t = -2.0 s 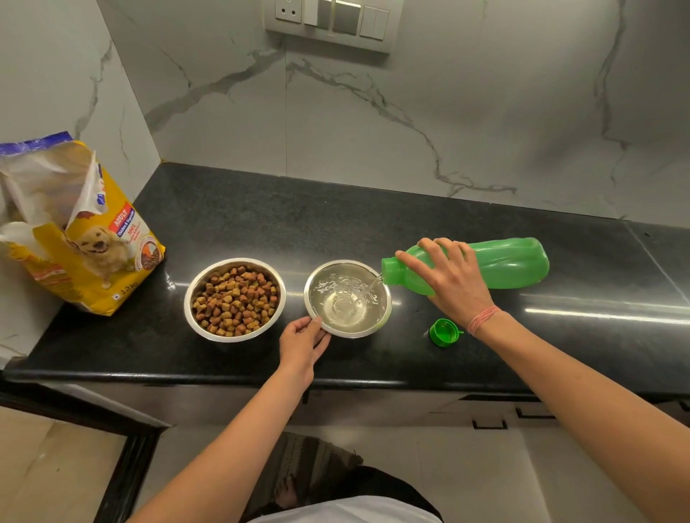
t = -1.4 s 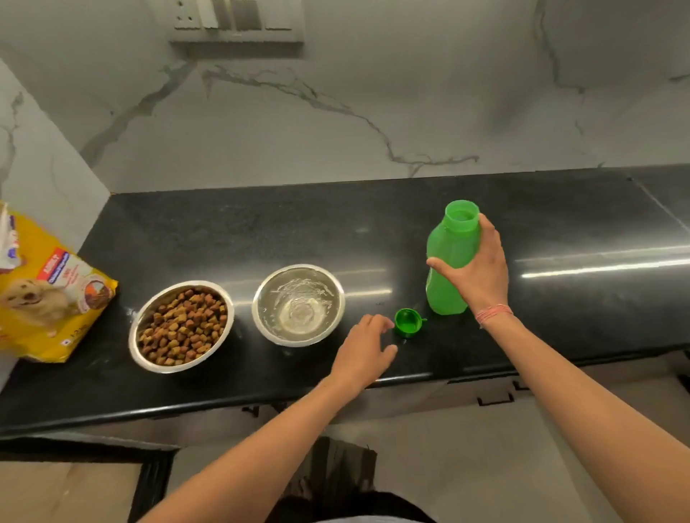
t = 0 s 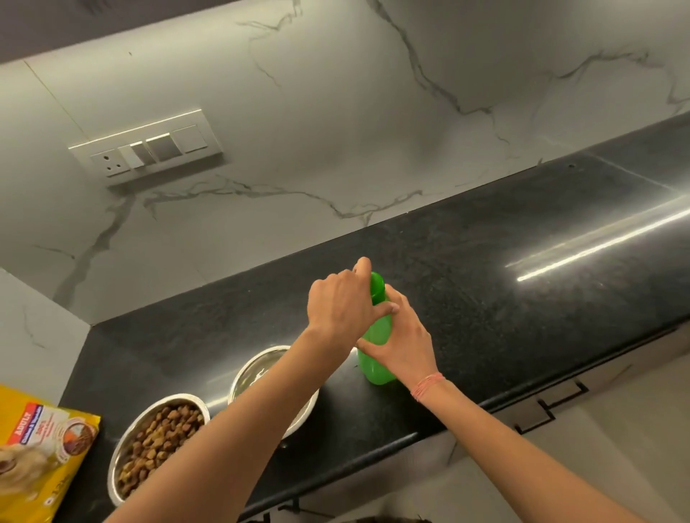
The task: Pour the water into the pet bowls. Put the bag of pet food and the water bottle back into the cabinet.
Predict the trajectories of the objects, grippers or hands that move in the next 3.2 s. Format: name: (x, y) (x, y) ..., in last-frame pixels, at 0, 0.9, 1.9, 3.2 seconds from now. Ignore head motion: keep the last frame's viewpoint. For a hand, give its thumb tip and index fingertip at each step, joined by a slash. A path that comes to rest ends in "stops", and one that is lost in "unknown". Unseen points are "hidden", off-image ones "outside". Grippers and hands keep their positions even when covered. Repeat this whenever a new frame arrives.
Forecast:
green plastic water bottle: (376, 340) (375, 348) (356, 318) hidden
green bottle cap: (375, 286) hidden (354, 290) hidden
yellow pet food bag: (38, 453) (38, 453) (38, 453) (48, 436)
left hand: (389, 302)/(370, 273) (396, 300)/(374, 284) (322, 293)/(318, 269) outside
right hand: (348, 341)/(378, 285) (348, 339)/(378, 285) (339, 330)/(364, 253) outside

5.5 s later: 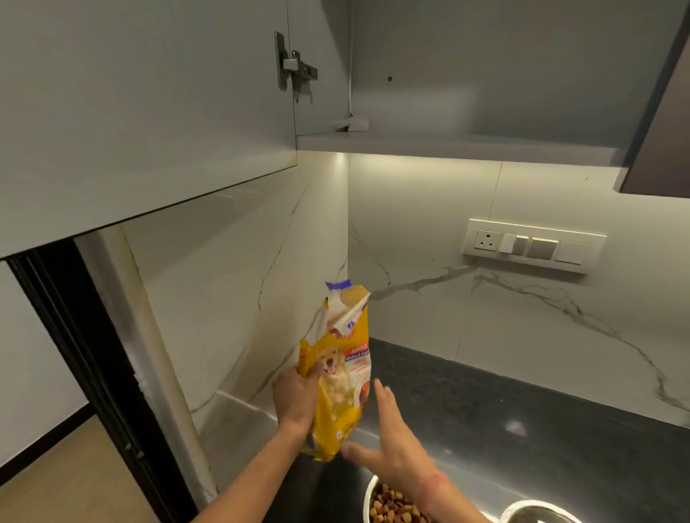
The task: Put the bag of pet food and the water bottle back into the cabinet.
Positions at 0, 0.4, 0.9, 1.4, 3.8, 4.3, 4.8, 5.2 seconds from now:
yellow pet food bag: (339, 372) (411, 264) outside (374, 34) hidden hidden hidden hidden
cabinet door with WS 19 label: (140, 113) (140, 113) (140, 113) (140, 113) hidden hidden (483, 20) (483, 20)
cabinet door with task sheet: (664, 135) (664, 135) (664, 135) (664, 135) (664, 135) (664, 135) outside outside
left hand: (323, 356)/(325, 372) (367, 233)/(366, 241) outside (368, 90)/(340, 57) unknown
right hand: (335, 447)/(357, 370) (340, 398)/(405, 296) (361, 121)/(442, 22) (353, 117)/(379, 87) unknown

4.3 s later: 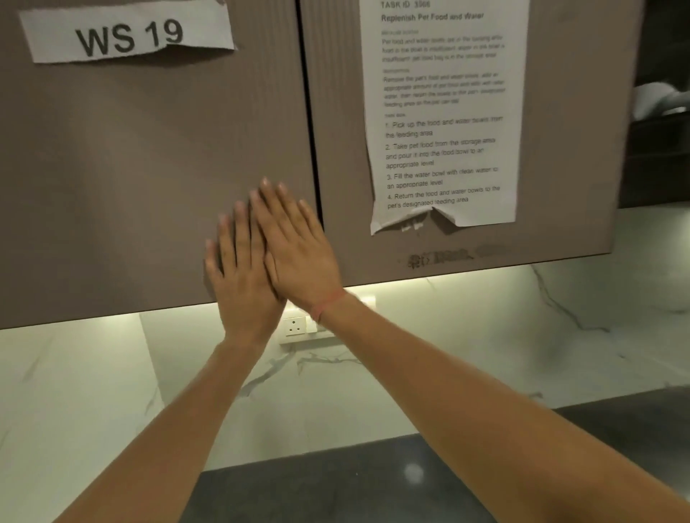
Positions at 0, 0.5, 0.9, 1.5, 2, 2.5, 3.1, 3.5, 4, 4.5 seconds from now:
green plastic water bottle: hidden outside outside (582, 500) (568, 324) (520, 105) (524, 150) (488, 163) (415, 200) (515, 150)
green bottle cap: hidden hidden outside (558, 389) (535, 195) (503, 4) (523, 75) (448, 117) (363, 202) (523, 76)
cabinet door with task sheet: (469, 135) (447, 113) (463, 169) outside outside stops

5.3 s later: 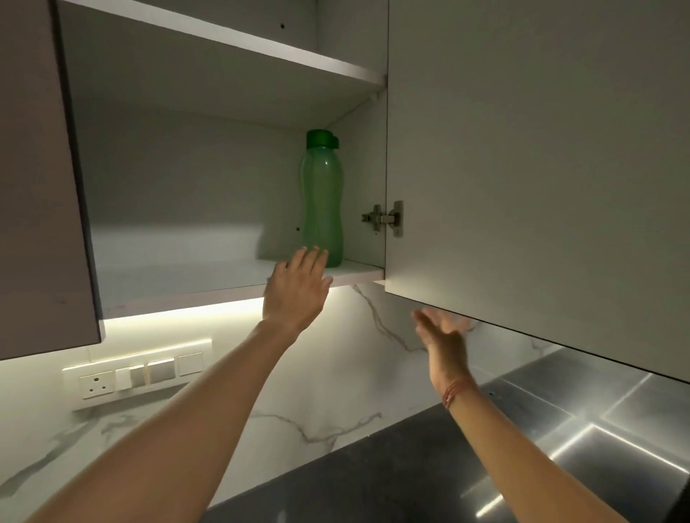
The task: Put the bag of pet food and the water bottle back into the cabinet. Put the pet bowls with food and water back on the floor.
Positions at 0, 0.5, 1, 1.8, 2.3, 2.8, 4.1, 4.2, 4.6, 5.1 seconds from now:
cabinet door with task sheet: (539, 167) (528, 185) (285, 166) (276, 181) (276, 196) (270, 289) hidden hidden hidden hidden
left hand: (325, 274)/(318, 251) (308, 264)/(311, 241) (82, 155)/(42, 79) (197, 218)/(168, 162) (190, 313)/(177, 265) outside unknown
right hand: (409, 310)/(432, 303) (420, 299)/(436, 291) (318, 320)/(361, 269) (304, 322)/(334, 268) (296, 351)/(318, 295) outside/(260, 522) outside outside outside unknown

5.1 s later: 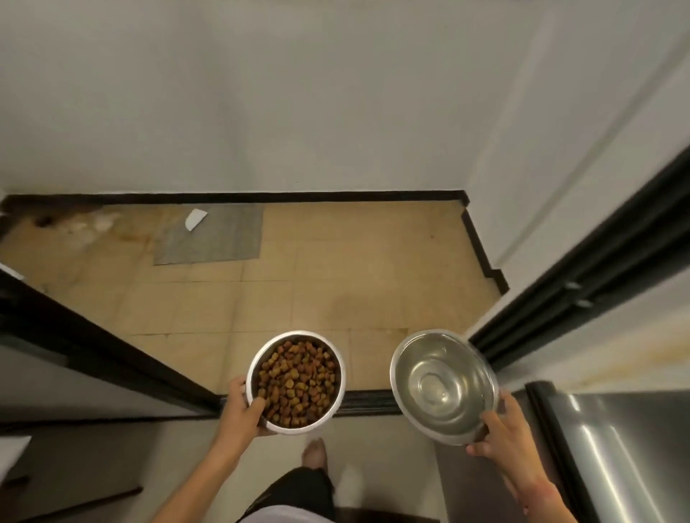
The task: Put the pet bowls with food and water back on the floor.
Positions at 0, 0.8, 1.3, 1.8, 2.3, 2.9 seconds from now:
steel bowl of kibble: (295, 382) (256, 216) (265, 164) (281, 197) (292, 232) (295, 234)
steel water bowl: (443, 386) (346, 202) (332, 150) (335, 193) (337, 228) (334, 233)
left hand: (253, 401)/(248, 378) (233, 238)/(227, 228) (250, 185)/(243, 178) (270, 211)/(265, 207) (282, 242)/(278, 240) (287, 245)/(283, 243)
right hand: (471, 414)/(471, 388) (368, 211)/(367, 202) (347, 160)/(346, 159) (347, 198)/(350, 196) (349, 235)/(350, 232) (343, 241)/(345, 237)

